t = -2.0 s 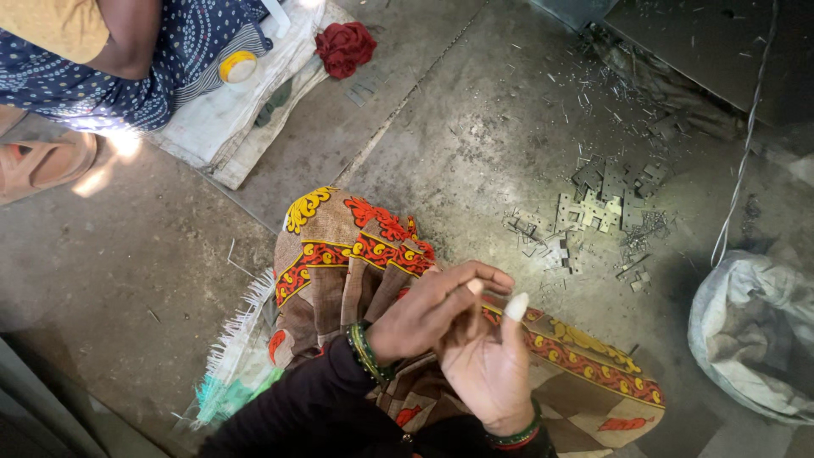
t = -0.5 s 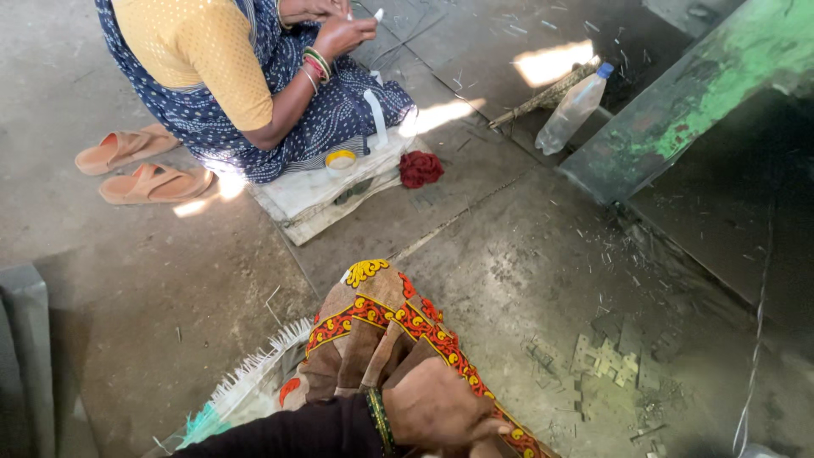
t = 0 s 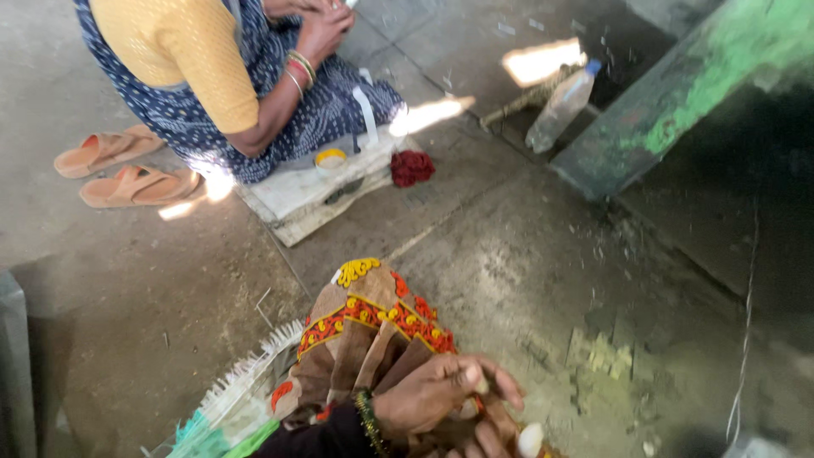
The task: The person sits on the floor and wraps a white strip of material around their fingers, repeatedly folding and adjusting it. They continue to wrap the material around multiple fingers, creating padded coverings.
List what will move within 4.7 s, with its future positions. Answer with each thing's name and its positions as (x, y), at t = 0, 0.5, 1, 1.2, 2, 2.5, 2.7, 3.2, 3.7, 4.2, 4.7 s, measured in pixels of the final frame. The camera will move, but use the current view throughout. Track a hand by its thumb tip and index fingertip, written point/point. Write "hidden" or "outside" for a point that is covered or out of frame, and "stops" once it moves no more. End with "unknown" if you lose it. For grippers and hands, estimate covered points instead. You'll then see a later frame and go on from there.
left hand: (479, 372)/(510, 392) (475, 383)/(499, 374) (454, 350)/(474, 378) (449, 350)/(481, 369) (485, 393)/(478, 389) (497, 444)/(481, 446) (487, 442)/(479, 436) (463, 426)/outside (387, 322)/(403, 334) (329, 280)/(328, 283) (368, 261)/(371, 250)
right hand: (527, 436)/(498, 394) outside/(472, 428) (534, 443)/(470, 391) (548, 418)/(472, 384) (535, 444)/(463, 397) outside/(444, 433) outside/(450, 426) outside/(443, 428) outside/(386, 397) (392, 325)/(402, 289) (417, 353)/(435, 304)

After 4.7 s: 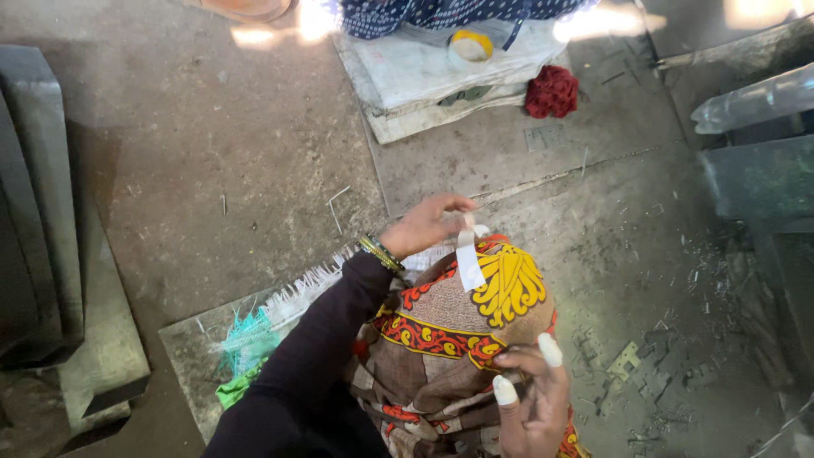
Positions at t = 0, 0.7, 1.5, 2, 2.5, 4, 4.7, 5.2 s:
white strip of tape: (467, 257) (467, 257) (471, 243) (662, 291) outside outside outside outside
left hand: (466, 226)/(470, 209) (452, 199)/(453, 181) (454, 213)/(466, 201) (582, 119)/(590, 101) outside outside/(722, 442) outside (632, 425)/(739, 454)
right hand: (501, 380)/(546, 341) (511, 398)/(552, 357) (533, 402)/(571, 365) (622, 426)/(692, 396) outside outside/(634, 385) (661, 456)/(626, 369) (630, 421)/(608, 366)

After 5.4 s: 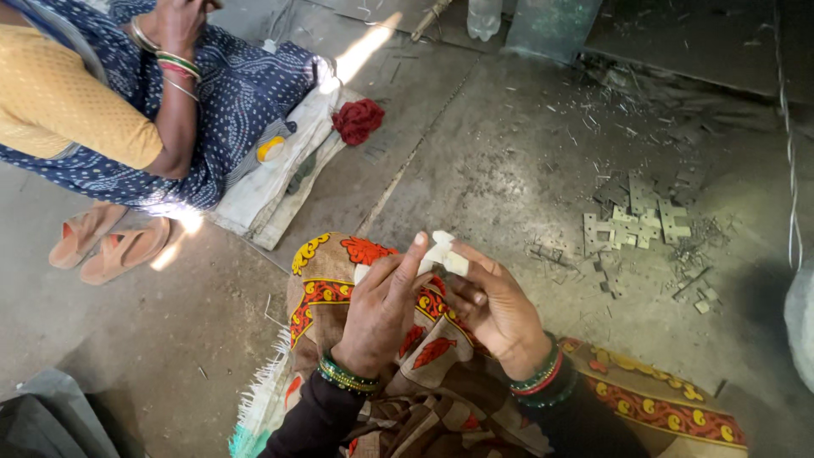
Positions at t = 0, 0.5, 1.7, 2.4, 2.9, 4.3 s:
white strip of tape: (432, 257) (407, 273) (462, 357) (425, 306) (424, 315) (402, 261)
left hand: (423, 277)/(420, 234) (415, 287)/(380, 220) (440, 351)/(436, 333) (420, 304)/(431, 282) (417, 296)/(433, 300) (412, 282)/(404, 266)
right hand: (463, 266)/(445, 244) (441, 283)/(466, 212) (458, 333)/(450, 247) (468, 310)/(472, 220) (459, 335)/(464, 239) (451, 307)/(446, 238)

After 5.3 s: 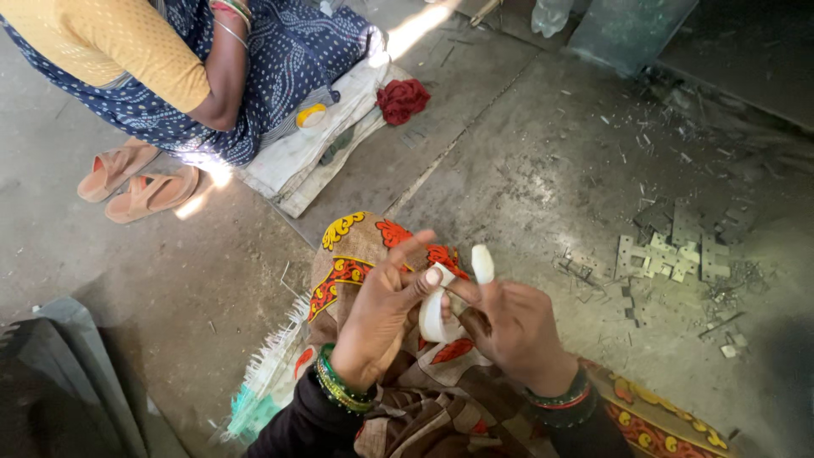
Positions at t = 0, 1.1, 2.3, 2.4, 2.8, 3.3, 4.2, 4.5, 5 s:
white strip of tape: (434, 312) (470, 261) (465, 254) (475, 249) (460, 260) (466, 257) (483, 353) (475, 308) (467, 272)
left hand: (434, 270)/(432, 232) (474, 297)/(491, 283) (478, 301)/(475, 282) (471, 288)/(470, 282) (482, 313)/(485, 283) (461, 314)/(460, 303) (464, 310)/(475, 304) (470, 301)/(468, 285) (476, 295)/(478, 295)
right hand: (454, 305)/(472, 265) (509, 288)/(512, 230) (511, 295)/(532, 229) (510, 294)/(539, 223) (516, 285)/(488, 242) (501, 294)/(509, 239) (518, 296)/(541, 230) (508, 323)/(553, 238) (509, 319)/(536, 265)

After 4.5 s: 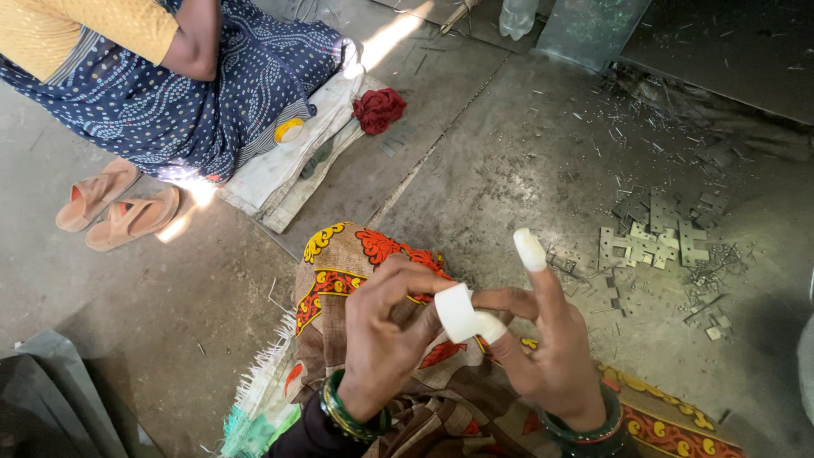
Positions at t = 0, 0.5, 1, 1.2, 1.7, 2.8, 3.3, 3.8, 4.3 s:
white strip of tape: (455, 313) (447, 277) (487, 280) (469, 308) (429, 266) (417, 266) (413, 279) (367, 293) (395, 235)
left hand: (451, 305)/(448, 290) (457, 300)/(459, 300) (456, 302)/(479, 293) (444, 298)/(483, 331) (452, 306)/(470, 299) (441, 283)/(453, 283) (452, 308)/(433, 240) (430, 294)/(397, 240) (425, 269)/(436, 231)
right hand: (488, 326)/(528, 240) (490, 322)/(512, 267) (499, 316)/(511, 269) (495, 327)/(491, 298) (486, 336)/(473, 300) (442, 342)/(443, 329) (491, 275)/(459, 256) (458, 350)/(482, 258) (532, 284)/(481, 238)

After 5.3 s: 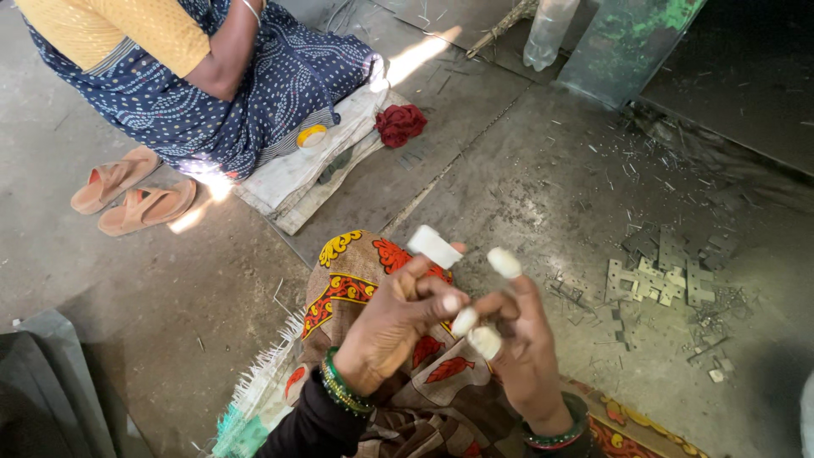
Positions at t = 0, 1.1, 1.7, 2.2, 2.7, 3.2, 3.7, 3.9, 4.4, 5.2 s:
white strip of tape: (434, 247) (409, 267) (455, 321) (436, 292) (434, 310) (427, 311) (425, 304) (426, 303) (435, 297) (455, 272)
left hand: (452, 298)/(461, 251) (414, 266)/(440, 257) (475, 315)/(487, 286) (459, 297)/(456, 276) (459, 304)/(458, 287) (457, 305)/(458, 287) (458, 306)/(458, 293) (457, 307)/(457, 294) (459, 299)/(458, 279) (477, 350)/(499, 333)
right hand: (472, 331)/(497, 258) (492, 322)/(555, 239) (488, 314)/(541, 254) (469, 315)/(527, 257) (468, 321)/(519, 255) (465, 322)/(517, 261) (474, 322)/(519, 249) (472, 322)/(520, 250) (481, 327)/(501, 249) (497, 294)/(496, 247)

